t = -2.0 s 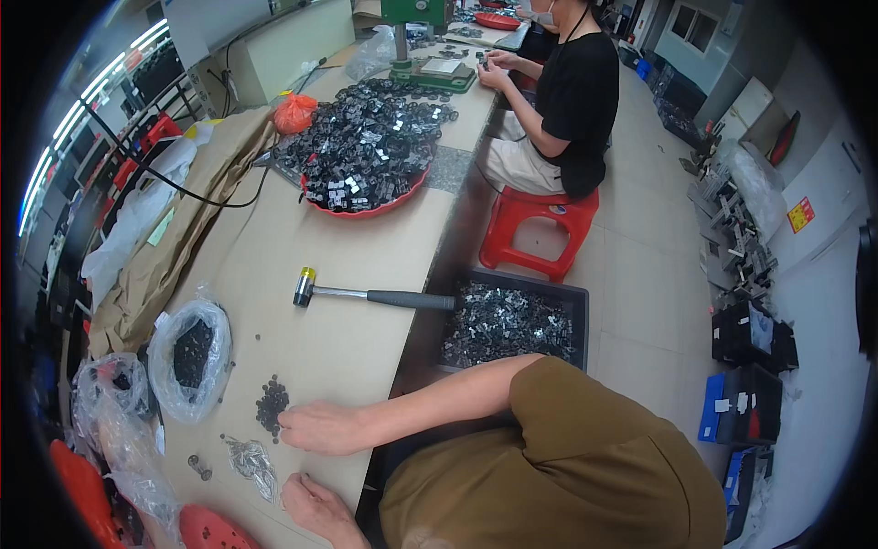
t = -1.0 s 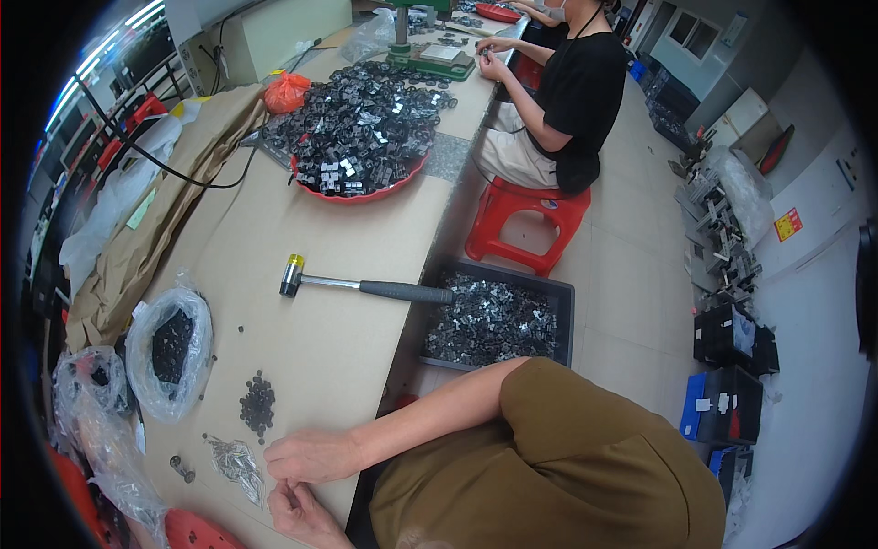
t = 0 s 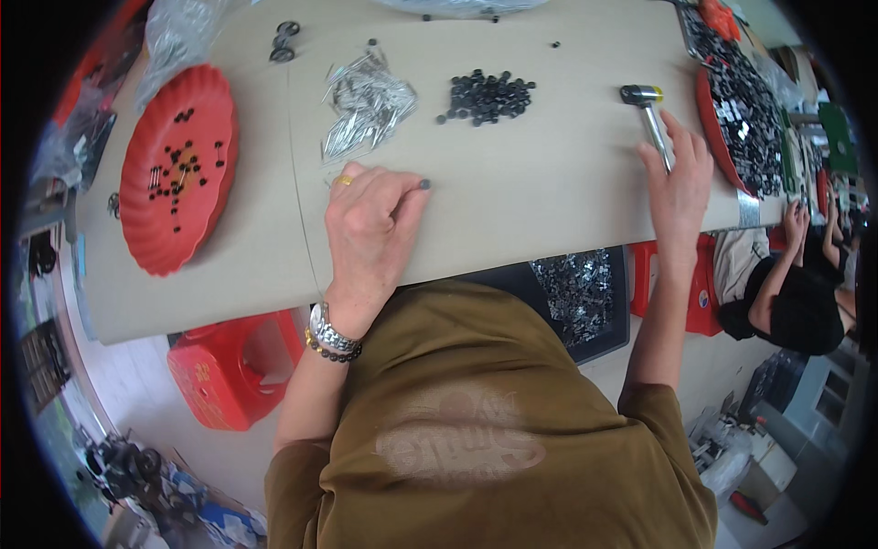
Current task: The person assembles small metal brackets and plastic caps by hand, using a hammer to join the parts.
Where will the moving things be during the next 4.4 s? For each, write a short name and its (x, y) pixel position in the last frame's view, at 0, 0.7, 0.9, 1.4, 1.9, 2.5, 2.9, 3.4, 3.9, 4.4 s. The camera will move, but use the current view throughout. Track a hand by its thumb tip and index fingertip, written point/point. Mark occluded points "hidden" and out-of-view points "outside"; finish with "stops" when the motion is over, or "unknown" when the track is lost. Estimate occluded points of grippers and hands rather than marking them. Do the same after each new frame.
hammer with yellow tip: (665, 154) (511, 193) (498, 195) (490, 188) (548, 143) (636, 131) (648, 161) stops
metal pin with black end caps: (424, 184) (424, 176) (421, 176) (419, 177) (417, 177) (174, 193) hidden hidden hidden hidden
black plastic cap: hidden hidden hidden hidden hidden (449, 117) (445, 121) (444, 175) (439, 168) hidden
left hand: (415, 187)/(411, 187) (418, 184)/(416, 186) (414, 187)/(416, 185) (419, 183)/(416, 188) (409, 183)/(407, 185) (181, 194)/(170, 182) (335, 203)/(332, 194) (334, 192)/(332, 191) (382, 145)/(388, 139) (411, 139)/(422, 139)
right hand: (647, 145)/(664, 113) (557, 227)/(503, 158) (545, 224)/(483, 168) (544, 216)/(476, 161) (570, 190)/(531, 118) (617, 131)/(613, 96) (455, 122)/(449, 113) (458, 172)/(453, 165) (538, 155)/(537, 140) (434, 190)/(436, 171)

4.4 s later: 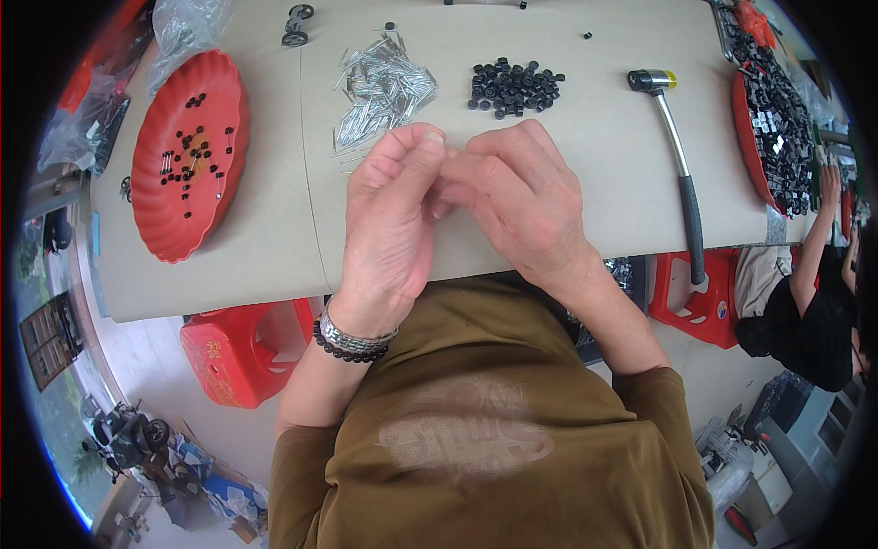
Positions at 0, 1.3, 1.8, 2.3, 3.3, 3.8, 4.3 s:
metal pin with black end caps: (444, 151) (450, 163) (455, 165) (461, 163) (473, 158) (464, 158) (459, 154)
black plastic cap: hidden hidden hidden (497, 107) (481, 155) (466, 157) hidden
left hand: (428, 131)/(440, 131) (433, 160)/(435, 158) (443, 153)/(443, 156) (449, 154)/(450, 157) (454, 158)/(455, 159) (453, 164)/(453, 164) (447, 170)/(452, 161)
right hand: (450, 186)/(452, 168) (637, 147)/(642, 137) (561, 129)/(567, 121) (513, 108)/(511, 105) (483, 159)/(488, 148) (471, 161)/(478, 153) (482, 179)/(475, 158)

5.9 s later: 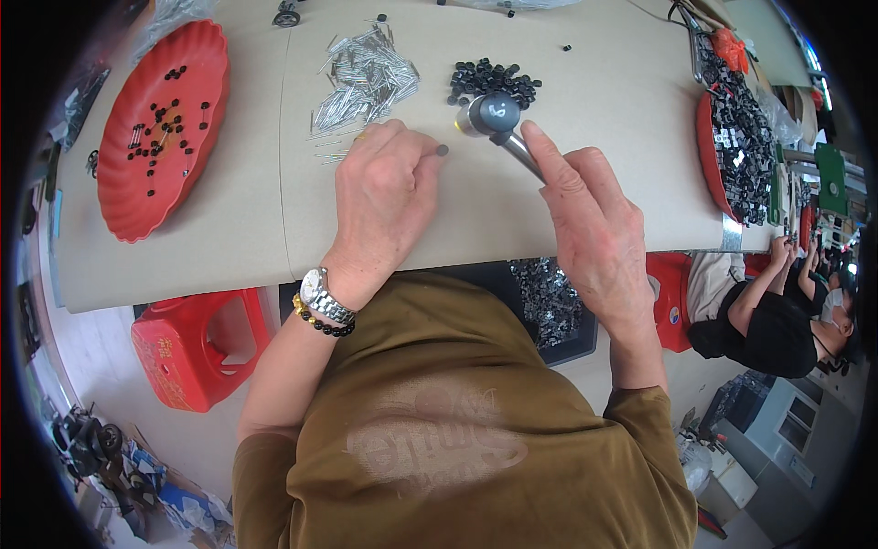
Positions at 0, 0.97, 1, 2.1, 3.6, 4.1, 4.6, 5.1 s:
hammer with yellow tip: (540, 170) (656, 156) (653, 151) (656, 183) stops
metal pin with black end caps: (442, 150) (230, 141) (232, 136) (484, 107) (417, 203) (417, 200) hidden hidden
small wheeled metal bracket: (287, 14) (287, 14) (287, 14) (299, 4) (397, 212) (396, 210) (393, 203) (142, 134)
black plastic cap: (442, 150) (213, 137) (217, 133) (483, 102) hidden hidden hidden hidden
left hand: (429, 152)/(423, 154) (234, 141)/(244, 141) (236, 139)/(245, 137) (301, 17)/(286, 5) (413, 224)/(407, 173) (412, 219)/(407, 177) (383, 204)/(382, 160) (149, 152)/(139, 115)
right hand: (553, 206)/(528, 128) (646, 162)/(653, 129) (641, 157)/(648, 123) (485, 115)/(497, 105) (427, 213)/(433, 198) (428, 203)/(434, 194) (415, 212)/(431, 176) (503, 181)/(515, 152)

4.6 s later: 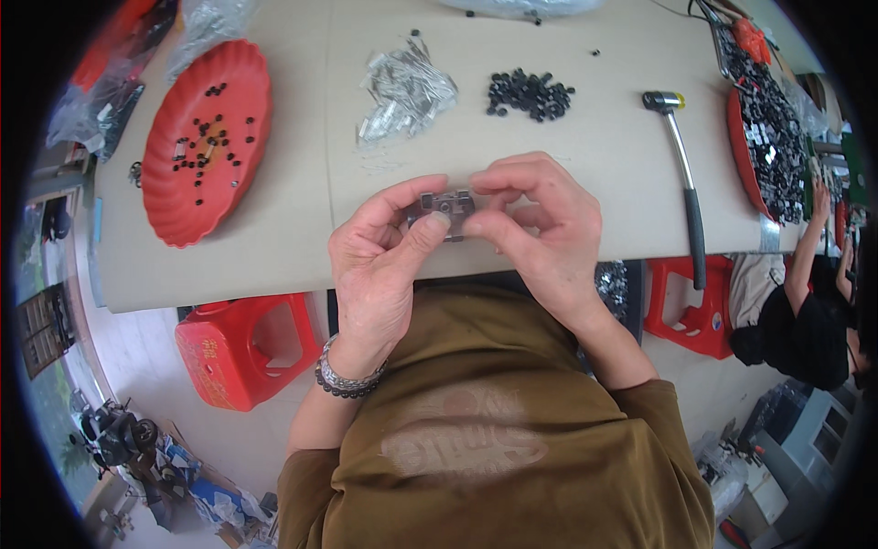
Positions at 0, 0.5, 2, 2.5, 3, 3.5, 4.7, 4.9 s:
small wheeled metal bracket: (443, 213) (188, 147) (198, 140) (346, 40) (341, 37) stops
left hand: (434, 213)/(431, 172) (201, 163)/(189, 129) (214, 156)/(189, 132) (352, 36)/(348, 9) (364, 28)/(365, 11) (418, 33)/(418, 34) (470, 159)/(465, 156) (472, 170)/(476, 165)
right hand: (465, 220)/(478, 187) (546, 190)/(556, 163) (265, 137)/(227, 136) (615, 99)/(598, 79) (584, 110)/(567, 72) (559, 44)/(538, 22) (558, 186)/(555, 173) (548, 195)/(550, 187)

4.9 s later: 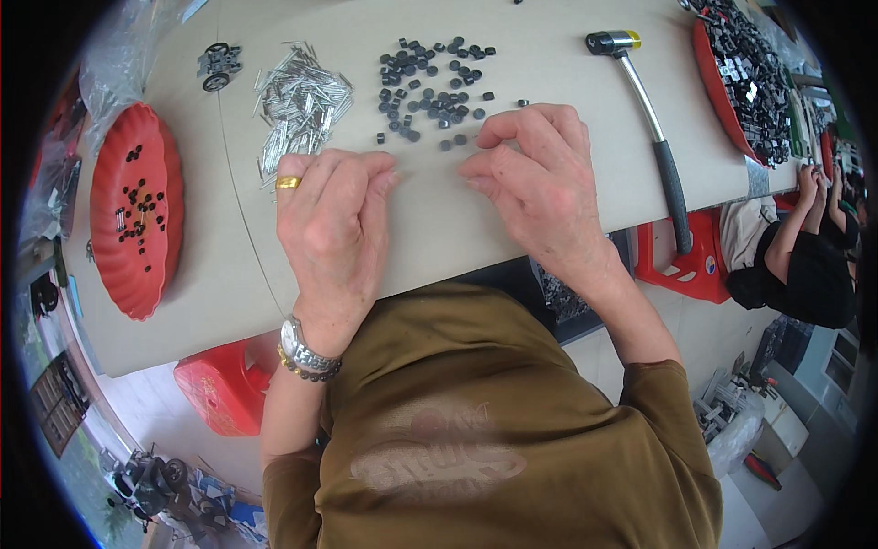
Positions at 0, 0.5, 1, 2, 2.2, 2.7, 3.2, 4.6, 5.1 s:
black plastic cap: (476, 179) (477, 183) (453, 184) (450, 190) (449, 191) (453, 183) stops
black plastic cap: hidden (383, 156) (383, 156) (383, 156) (385, 155) (398, 185) stops
left hand: (383, 173)/(382, 169) (411, 221)/(415, 215) (395, 235)/(396, 231) (367, 174)/(360, 160) (382, 166)/(375, 155) (391, 185)/(378, 192) (371, 152)/(364, 148) (356, 150)/(353, 148) (350, 179)/(376, 146)
right hand: (480, 178)/(479, 171) (489, 186)/(488, 177) (482, 181)/(478, 173) (455, 193)/(460, 184) (456, 193)/(467, 183) (461, 147)/(459, 138) (428, 147)/(438, 130) (429, 120)/(413, 121) (436, 161)/(414, 148)

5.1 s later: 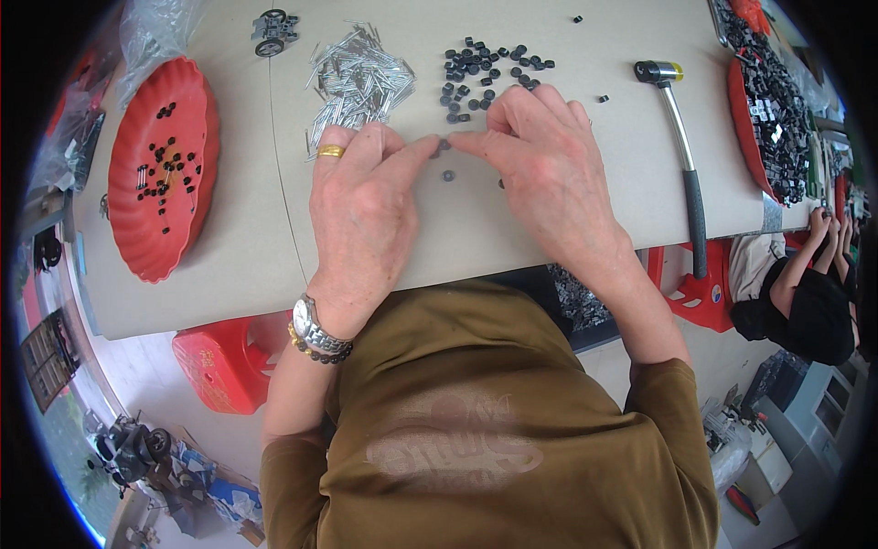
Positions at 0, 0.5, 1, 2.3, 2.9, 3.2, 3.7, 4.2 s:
left hand: (398, 165)/(430, 136) (393, 174)/(435, 130) (392, 165)/(434, 125) (375, 198)/(420, 147) (409, 122)/(444, 102) (410, 131)/(443, 118) (423, 129)/(433, 123) (419, 123)/(425, 117)
right hand: (487, 160)/(467, 144) (487, 140)/(480, 125) (490, 123)/(490, 122) (487, 141)/(491, 132) (495, 129)/(496, 131) (511, 127)/(516, 124) (542, 138)/(542, 131) (525, 157)/(515, 148)

